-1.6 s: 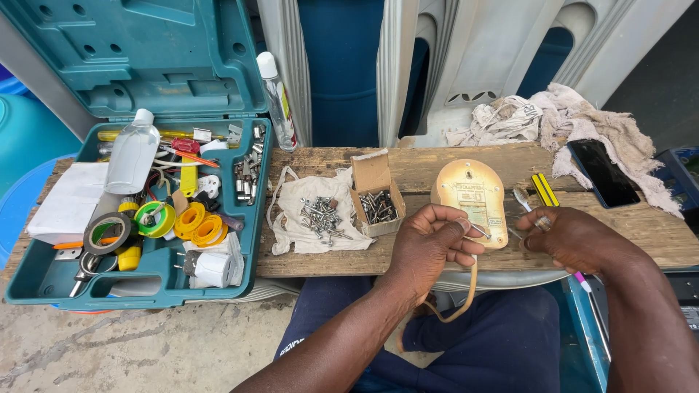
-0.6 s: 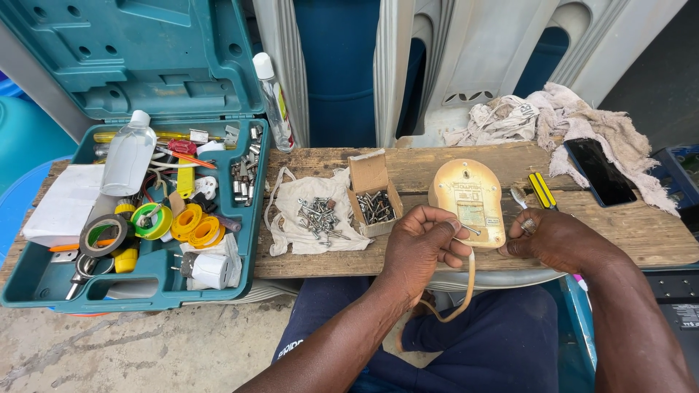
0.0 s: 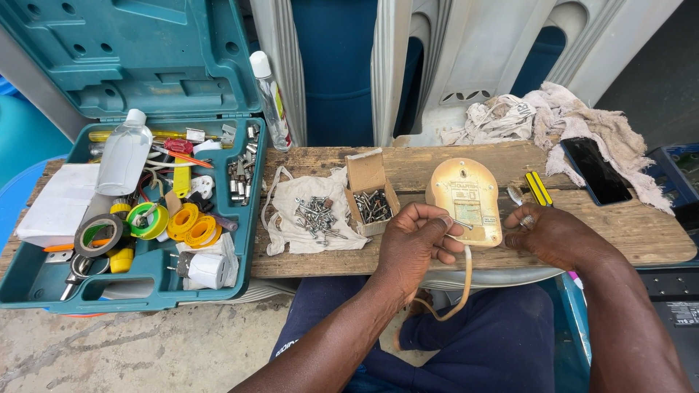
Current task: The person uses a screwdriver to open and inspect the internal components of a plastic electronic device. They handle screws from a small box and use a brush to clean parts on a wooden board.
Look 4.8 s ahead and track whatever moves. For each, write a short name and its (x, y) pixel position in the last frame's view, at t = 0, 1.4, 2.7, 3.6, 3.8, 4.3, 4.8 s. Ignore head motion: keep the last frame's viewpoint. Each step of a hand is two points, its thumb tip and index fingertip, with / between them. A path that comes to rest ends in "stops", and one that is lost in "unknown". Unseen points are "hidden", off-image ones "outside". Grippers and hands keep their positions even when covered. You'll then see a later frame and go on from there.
long metal screw: (464, 225) (459, 222) (453, 231) (440, 233) (441, 231) (442, 222) (446, 219)
left hand: (447, 219)/(446, 219) (443, 218)/(444, 215) (444, 222)/(444, 218) (438, 214)/(441, 213) (438, 213)/(442, 210) (437, 207)/(438, 204) (439, 207)/(437, 204)
right hand: (503, 239)/(508, 235) (525, 234)/(528, 239) (578, 218)/(569, 211) (590, 222)/(581, 218) (590, 224)/(582, 218) (578, 216)/(576, 207) (507, 250)/(503, 237)

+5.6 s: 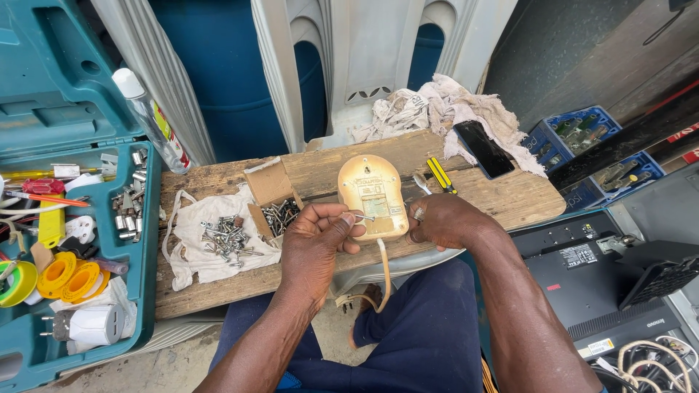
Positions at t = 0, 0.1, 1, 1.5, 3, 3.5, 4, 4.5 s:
long metal screw: (366, 218) (364, 219) (363, 225) (361, 202) (337, 181) (335, 177) (336, 179) hidden
left hand: (350, 217)/(347, 212) (349, 218)/(347, 211) (357, 217)/(357, 211) (345, 212)/(347, 204) (389, 230)/(389, 203) stops
right hand: (411, 238)/(409, 230) (409, 240)/(406, 227) (404, 203)/(395, 194) (378, 210)/(373, 197) (343, 174)/(343, 174) (342, 159)/(346, 163) (345, 178)/(340, 171) (339, 177)/(349, 176)

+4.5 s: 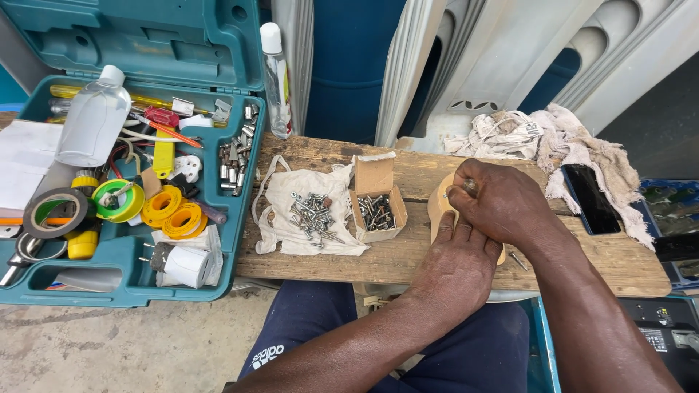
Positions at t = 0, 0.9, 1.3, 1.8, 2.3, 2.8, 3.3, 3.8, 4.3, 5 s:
small cardboard box of screws: (378, 205) (378, 205) (376, 205) (358, 207) (368, 199) (363, 201) (361, 208) (354, 212) (353, 214) (361, 211)
left hand: (486, 258)/(496, 234) (476, 296)/(481, 257) (355, 211)/(337, 196) (326, 217)/(328, 221) (295, 240)/(307, 223) (329, 259)/(322, 229) (319, 257)/(304, 229) (307, 273)/(307, 264) (305, 269)/(306, 261) (321, 264)/(307, 256)
right hand: (452, 191)/(459, 192) (454, 194)/(449, 188) (403, 205)/(414, 209) (375, 239)/(386, 212) (371, 232)/(393, 177) (364, 234)/(384, 179) (363, 237)/(377, 183) (358, 247)/(367, 189) (356, 249)/(364, 191) (363, 244)/(379, 185)

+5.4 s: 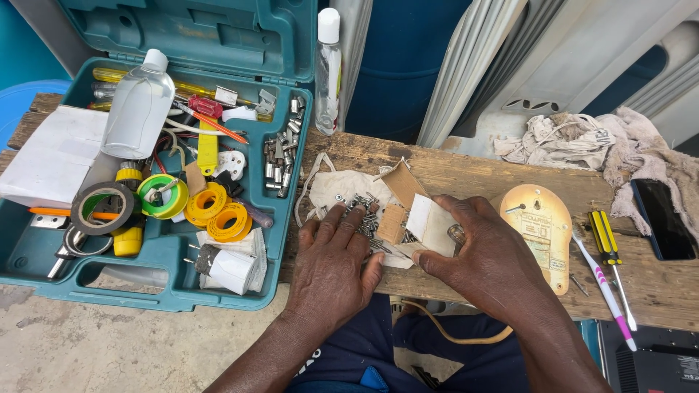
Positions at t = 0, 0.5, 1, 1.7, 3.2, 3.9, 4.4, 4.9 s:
small cardboard box of screws: (415, 217) (420, 218) (422, 218) (436, 214) (417, 220) (408, 219) stops
left hand: (382, 256)/(363, 244) (369, 263)/(355, 257) (365, 269)/(353, 266) (377, 278)/(365, 273) (371, 291)/(361, 286) (366, 276)/(356, 268) (364, 294)/(352, 274) (359, 295)/(349, 279)
right hand: (418, 258)/(437, 195) (423, 260)/(442, 197) (425, 258)/(446, 193) (440, 255)/(466, 192) (421, 261)/(443, 197) (413, 259)/(434, 195) stops

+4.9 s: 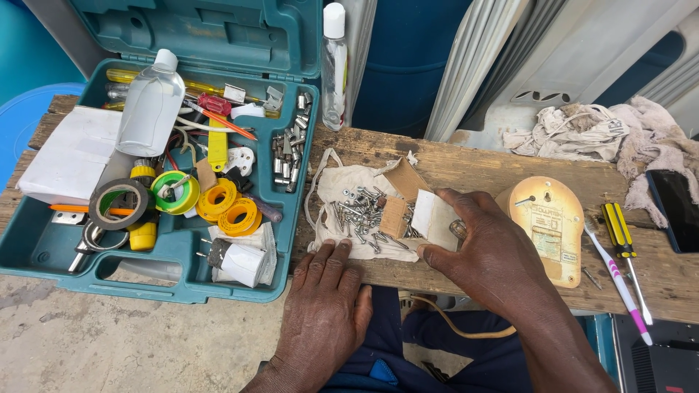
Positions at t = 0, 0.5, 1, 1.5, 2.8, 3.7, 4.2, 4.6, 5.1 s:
small cardboard box of screws: (418, 212) (425, 214) (424, 216) (450, 210) stops
long thin silver screw: hidden hidden hidden hidden hidden hidden hidden (436, 166) (552, 220)
right hand: (422, 250)/(443, 187) (430, 253)/(448, 190) (434, 257)/(455, 193) (441, 248)/(482, 203) (342, 200)/(337, 207) (335, 214)/(343, 203) (337, 199)/(338, 174) (462, 164)/(458, 172) (578, 226)/(560, 220)

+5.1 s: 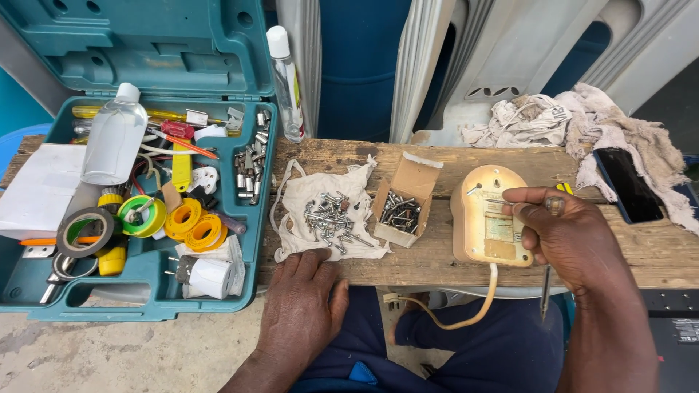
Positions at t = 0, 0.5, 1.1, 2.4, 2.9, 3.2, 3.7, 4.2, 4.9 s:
long thin silver screw: (499, 202) (487, 194) (491, 196) hidden hidden hidden hidden hidden hidden
left hand: (346, 284)/(337, 272) (345, 283)/(337, 269) (344, 283)/(336, 270) (345, 284)/(335, 270) (345, 282)/(336, 268) (345, 281)/(336, 268) (337, 279)/(333, 263) (324, 264)/(318, 255) (306, 259)/(301, 246)
right hand: (521, 204)/(506, 201) (506, 200)/(499, 193) (502, 201)/(506, 180) (551, 205)/(551, 196) (539, 208)/(534, 197) (539, 207)/(536, 195) (544, 199)/(535, 189) (538, 198)/(532, 185) (544, 199)/(537, 190)

